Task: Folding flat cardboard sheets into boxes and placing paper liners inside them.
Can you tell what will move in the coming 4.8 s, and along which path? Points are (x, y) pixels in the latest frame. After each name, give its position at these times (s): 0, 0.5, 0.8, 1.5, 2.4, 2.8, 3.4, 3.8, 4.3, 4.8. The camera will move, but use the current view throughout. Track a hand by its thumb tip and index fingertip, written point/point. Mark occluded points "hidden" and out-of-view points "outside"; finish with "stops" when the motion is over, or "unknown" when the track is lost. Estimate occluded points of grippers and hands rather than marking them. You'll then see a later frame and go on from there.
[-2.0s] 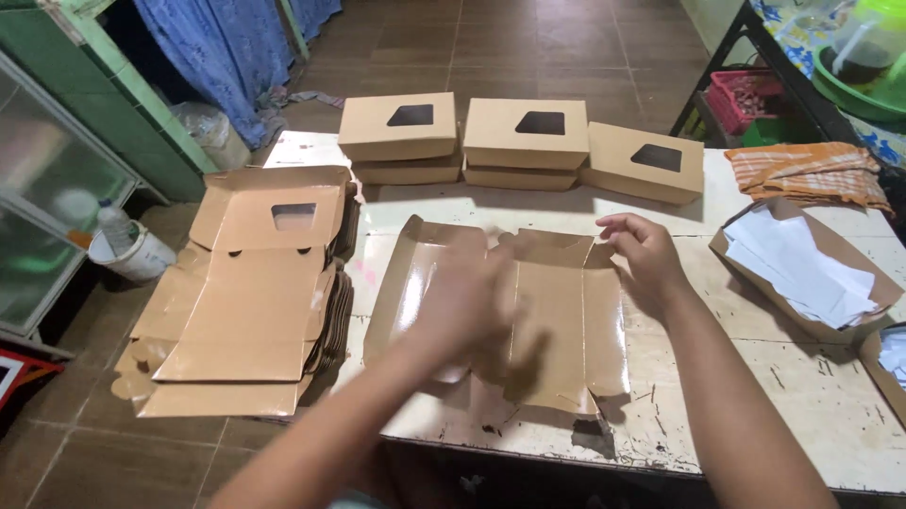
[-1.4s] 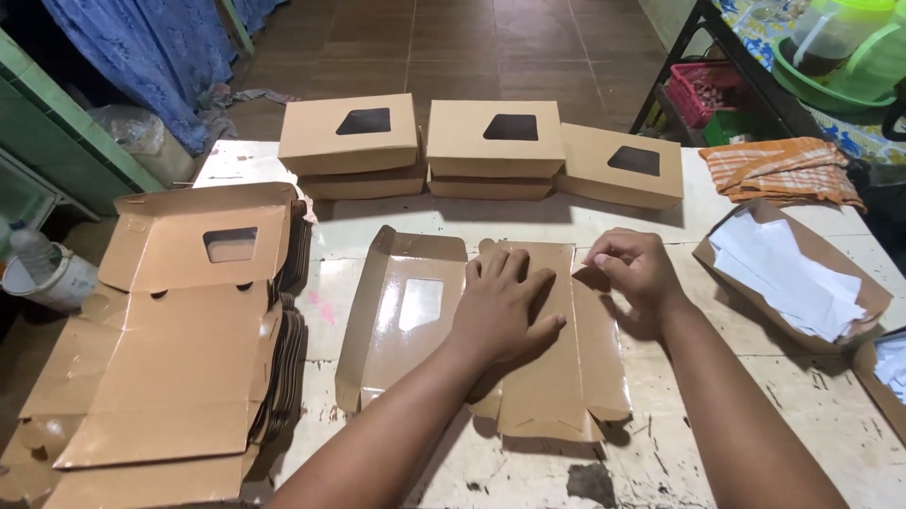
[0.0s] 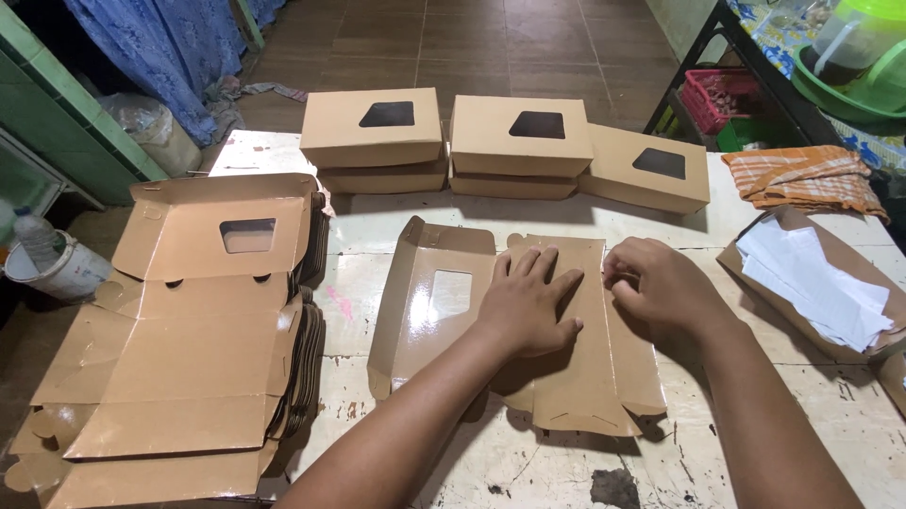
flat brown cardboard box blank with window: (517, 332) (539, 341) (550, 338) (565, 348) (564, 349) (563, 349) (568, 356) (573, 355) (575, 353) (562, 351)
left hand: (578, 324)/(579, 275) (560, 292)/(558, 280) (572, 306)/(552, 284) (562, 283)/(555, 266) (573, 280)/(564, 261) (573, 280)/(568, 256) (571, 289)/(581, 250) (566, 294)/(582, 254) (538, 301)/(533, 265) (520, 264)/(527, 257)
right hand: (619, 285)/(610, 282) (638, 268)/(628, 263) (649, 270)/(634, 254) (607, 260)/(632, 283) (591, 290)/(604, 305) (585, 307)/(601, 308) (615, 276)/(604, 263) (625, 276)/(609, 259) (621, 279)/(603, 257) (589, 294)/(585, 288)

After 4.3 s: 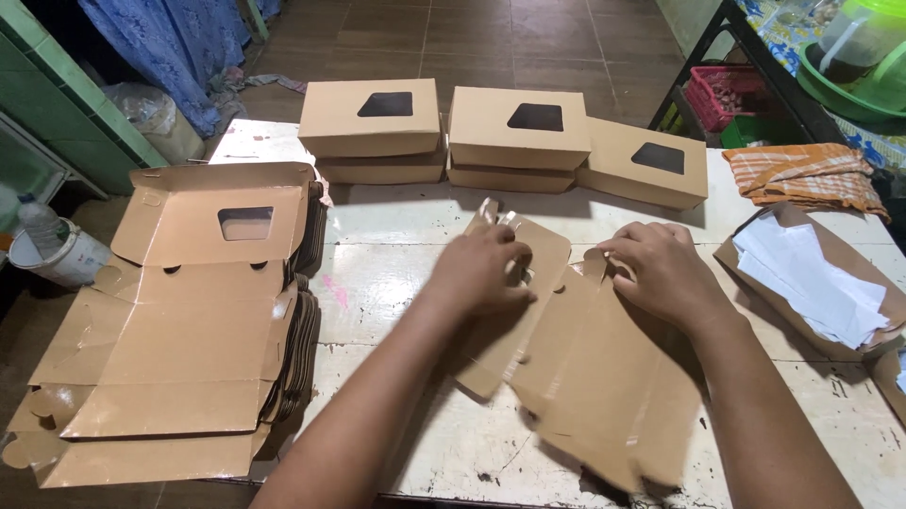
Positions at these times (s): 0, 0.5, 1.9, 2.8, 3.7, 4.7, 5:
flat brown cardboard box blank with window: (569, 346) (556, 344) (557, 338) (556, 369) (556, 374) (559, 380) (565, 382)
left hand: (532, 293)/(529, 257) (516, 256)/(523, 250) (519, 256)/(524, 238) (530, 278)/(543, 253) (535, 279)/(536, 240) (540, 285)/(541, 250) (539, 294)/(545, 282)
right hand: (617, 274)/(599, 252) (584, 287)/(580, 281) (606, 266)/(592, 253) (582, 281)/(584, 277) (564, 302)/(557, 272) (572, 284)/(567, 277) (590, 279)/(576, 245)

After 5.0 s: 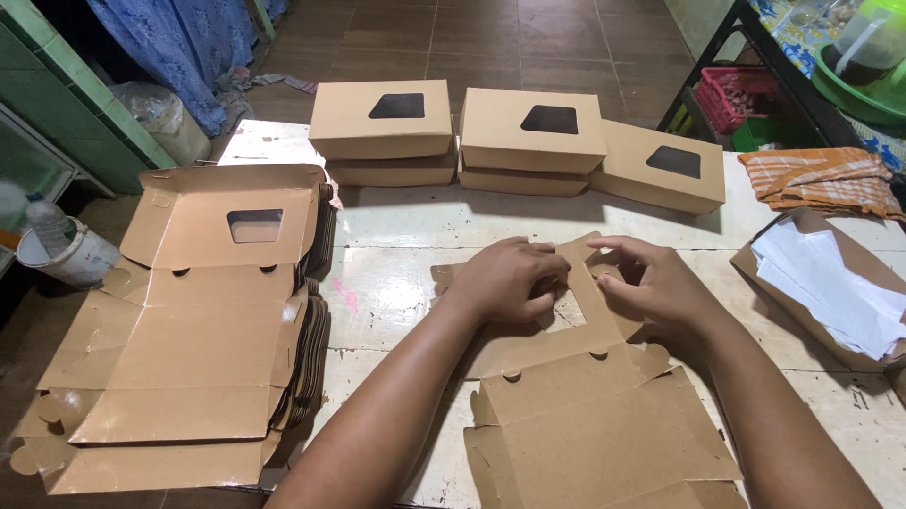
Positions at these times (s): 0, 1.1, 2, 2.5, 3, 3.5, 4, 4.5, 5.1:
left hand: (552, 299)/(557, 287) (563, 305)/(566, 290) (563, 298)/(567, 288) (556, 266)/(549, 269) (510, 236)/(507, 203) (541, 254)/(549, 217) (540, 262)/(548, 240) (541, 264)/(547, 242) (531, 246)/(541, 224)
right hand: (604, 284)/(589, 249) (599, 267)/(595, 257) (595, 267)/(589, 262) (613, 265)/(603, 242) (646, 258)/(637, 243) (590, 279)/(586, 242) (576, 297)/(579, 239) stops

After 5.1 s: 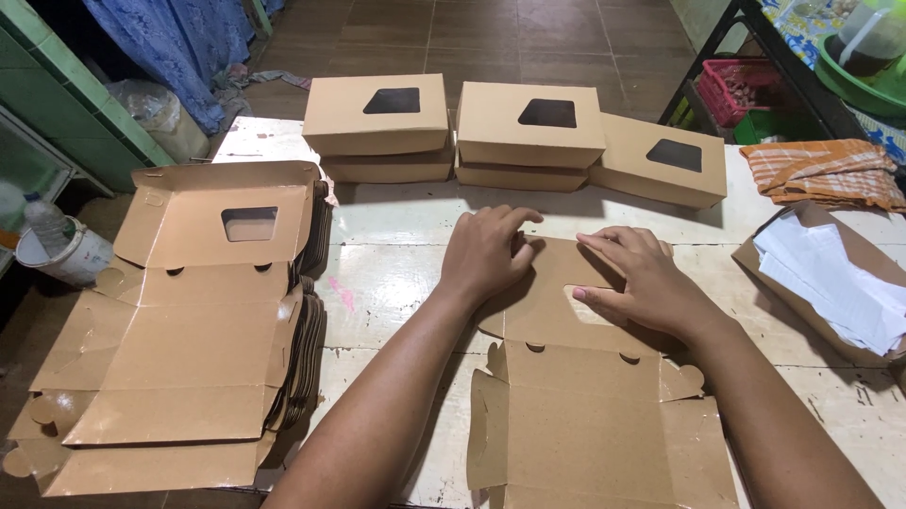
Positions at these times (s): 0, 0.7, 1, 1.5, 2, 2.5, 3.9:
left hand: (528, 242)/(539, 220) (519, 252)/(531, 228) (520, 244)/(534, 243) (523, 254)/(534, 259) (524, 254)/(534, 260) (526, 250)/(540, 245) (555, 295)/(554, 286)
right hand: (576, 294)/(577, 236) (583, 289)/(585, 230) (590, 280)/(588, 248) (587, 286)/(586, 276) (587, 285)/(587, 277) (603, 266)/(592, 249) (611, 263)/(603, 245)

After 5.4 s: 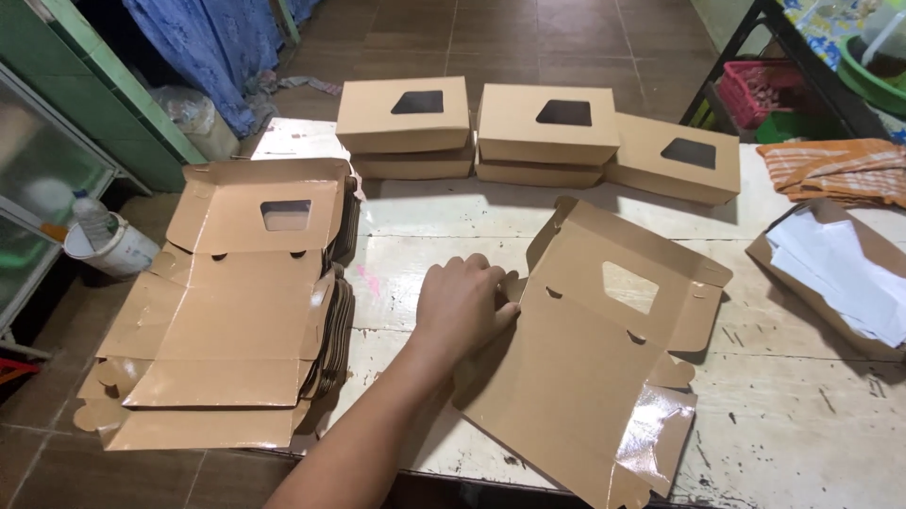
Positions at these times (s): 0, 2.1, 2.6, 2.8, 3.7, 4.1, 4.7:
flat brown cardboard box blank with window: (587, 353) (581, 351) (571, 353) (562, 342) (569, 322) (576, 321) (567, 314)
left hand: (514, 305)/(494, 293) (511, 292)/(506, 291) (501, 289)/(494, 278) (494, 288)/(495, 257) (495, 338)/(510, 296) (497, 325)/(507, 298) (457, 291)/(461, 245)
right hand: (803, 481)/(797, 474) (765, 425)/(762, 411) (540, 344)/(529, 301) (512, 337)/(503, 287) (516, 314)/(514, 267) stops

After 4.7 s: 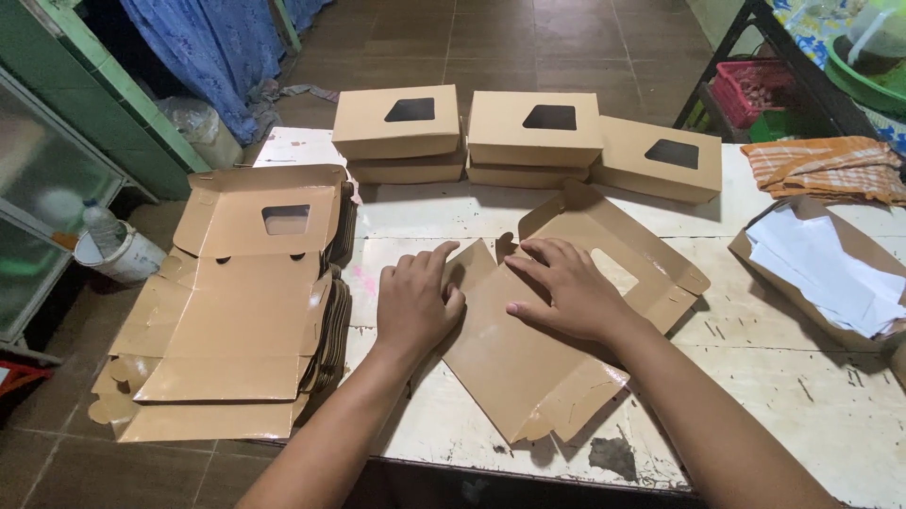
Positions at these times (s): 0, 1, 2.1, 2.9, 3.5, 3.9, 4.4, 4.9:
left hand: (450, 290)/(453, 246) (455, 289)/(465, 253) (443, 288)/(459, 240) (444, 278)/(445, 226) (448, 303)/(453, 274) (423, 267)/(422, 270) (422, 267)/(412, 229) (475, 289)/(467, 231)
right hand: (507, 308)/(510, 264) (505, 309)/(507, 263) (506, 301)/(501, 264) (495, 300)/(500, 254) (503, 299)/(504, 276) (509, 382)/(491, 290) (501, 391)/(483, 292) (525, 365)/(482, 294)

